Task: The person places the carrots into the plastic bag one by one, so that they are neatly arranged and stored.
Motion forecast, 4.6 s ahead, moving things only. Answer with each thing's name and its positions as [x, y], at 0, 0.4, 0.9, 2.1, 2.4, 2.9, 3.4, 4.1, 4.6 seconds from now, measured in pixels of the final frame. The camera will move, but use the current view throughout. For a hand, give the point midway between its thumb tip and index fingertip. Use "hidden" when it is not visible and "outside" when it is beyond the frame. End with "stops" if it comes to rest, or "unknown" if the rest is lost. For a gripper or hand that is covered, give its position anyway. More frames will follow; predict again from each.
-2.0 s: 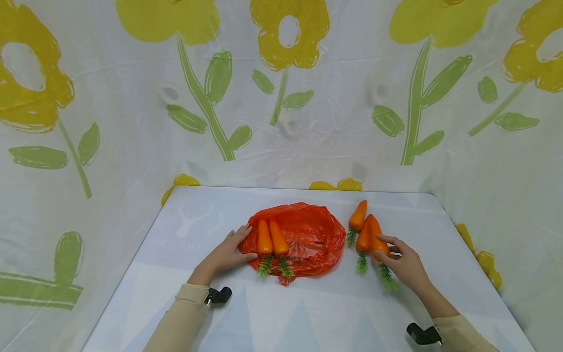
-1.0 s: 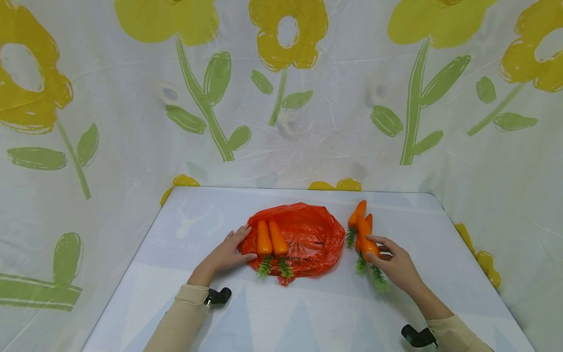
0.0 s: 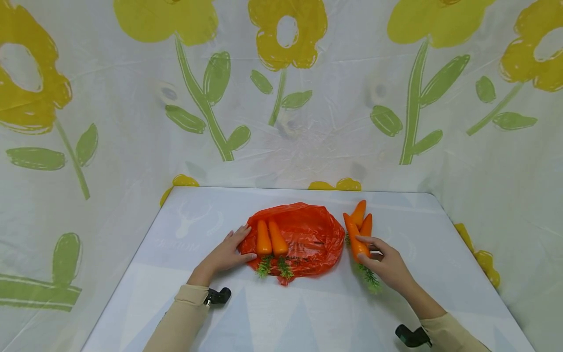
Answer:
orange toy carrot with green leaves: [356, 242] [353, 241] [347, 241] [331, 244] [328, 243] [323, 243] [319, 242] [310, 240] [304, 239]
right hand: [356, 247] [351, 247] [346, 248] [330, 251] [326, 250] [323, 248] [318, 245] [307, 243] [301, 242]

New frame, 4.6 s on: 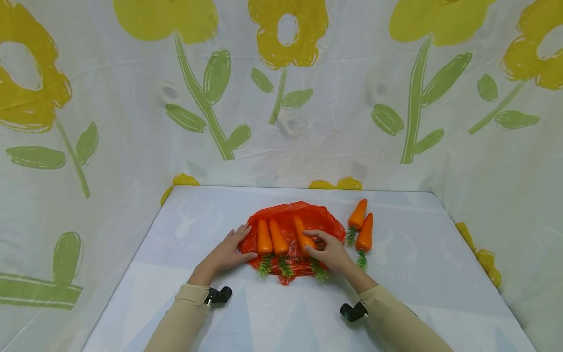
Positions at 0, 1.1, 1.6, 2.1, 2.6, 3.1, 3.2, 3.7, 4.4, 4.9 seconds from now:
orange toy carrot with green leaves: [304, 239] [294, 240] stops
right hand: [301, 241] [289, 242] [287, 245] [288, 243] [290, 243] [295, 243] [296, 243] [302, 242] [314, 240] [321, 240]

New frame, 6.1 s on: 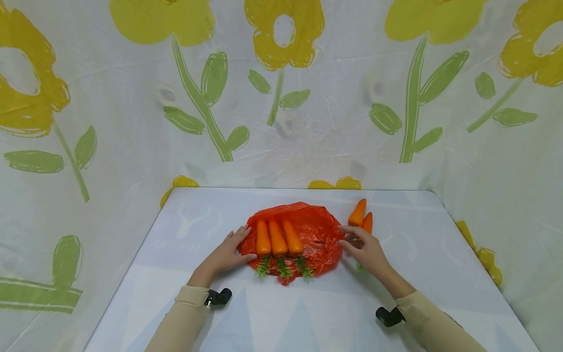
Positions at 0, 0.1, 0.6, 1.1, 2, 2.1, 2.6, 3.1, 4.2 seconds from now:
orange toy carrot with green leaves: [366, 228] [366, 228] [366, 228] [366, 228] [366, 228] [366, 228] [365, 235] [376, 237] [378, 237]
right hand: [338, 236] [339, 236] [347, 234] [358, 230] [363, 233] [362, 234] [359, 237] [371, 240] [375, 240]

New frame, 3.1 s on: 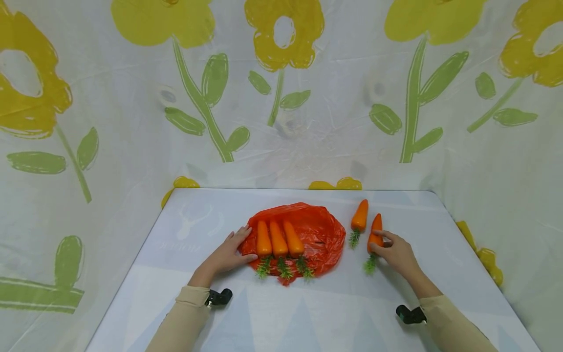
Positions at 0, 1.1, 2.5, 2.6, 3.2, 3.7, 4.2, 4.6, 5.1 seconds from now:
orange toy carrot with green leaves: [376, 237] [378, 237] [374, 236] [373, 236] [370, 236] [367, 236] [362, 236] [358, 236] [352, 237]
right hand: [371, 240] [375, 240] [372, 239] [372, 239] [370, 239] [365, 240] [361, 241] [358, 243] [352, 244]

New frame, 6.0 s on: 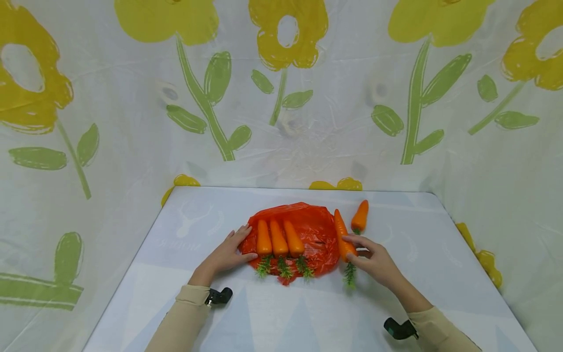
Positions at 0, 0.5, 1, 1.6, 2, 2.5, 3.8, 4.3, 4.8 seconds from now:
orange toy carrot with green leaves: [344, 240] [337, 241] [332, 243] [325, 242] [320, 241] [314, 240] [309, 240] stops
right hand: [343, 247] [336, 251] [330, 252] [322, 248] [318, 247] [310, 245] [305, 244] [306, 243] [311, 242]

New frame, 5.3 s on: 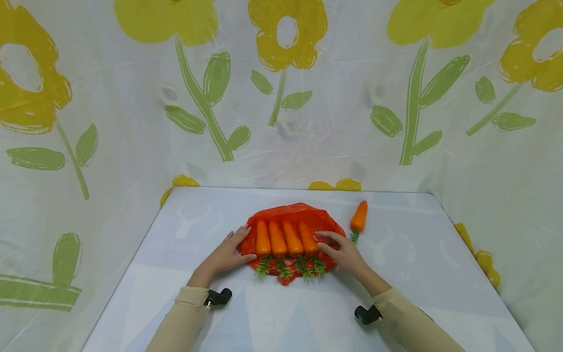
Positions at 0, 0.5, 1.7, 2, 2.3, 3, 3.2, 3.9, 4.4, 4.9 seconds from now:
right hand: [315, 241] [321, 239] [338, 237] [344, 234] [349, 232] [357, 227] [357, 227] [359, 223] [358, 219] [356, 217]

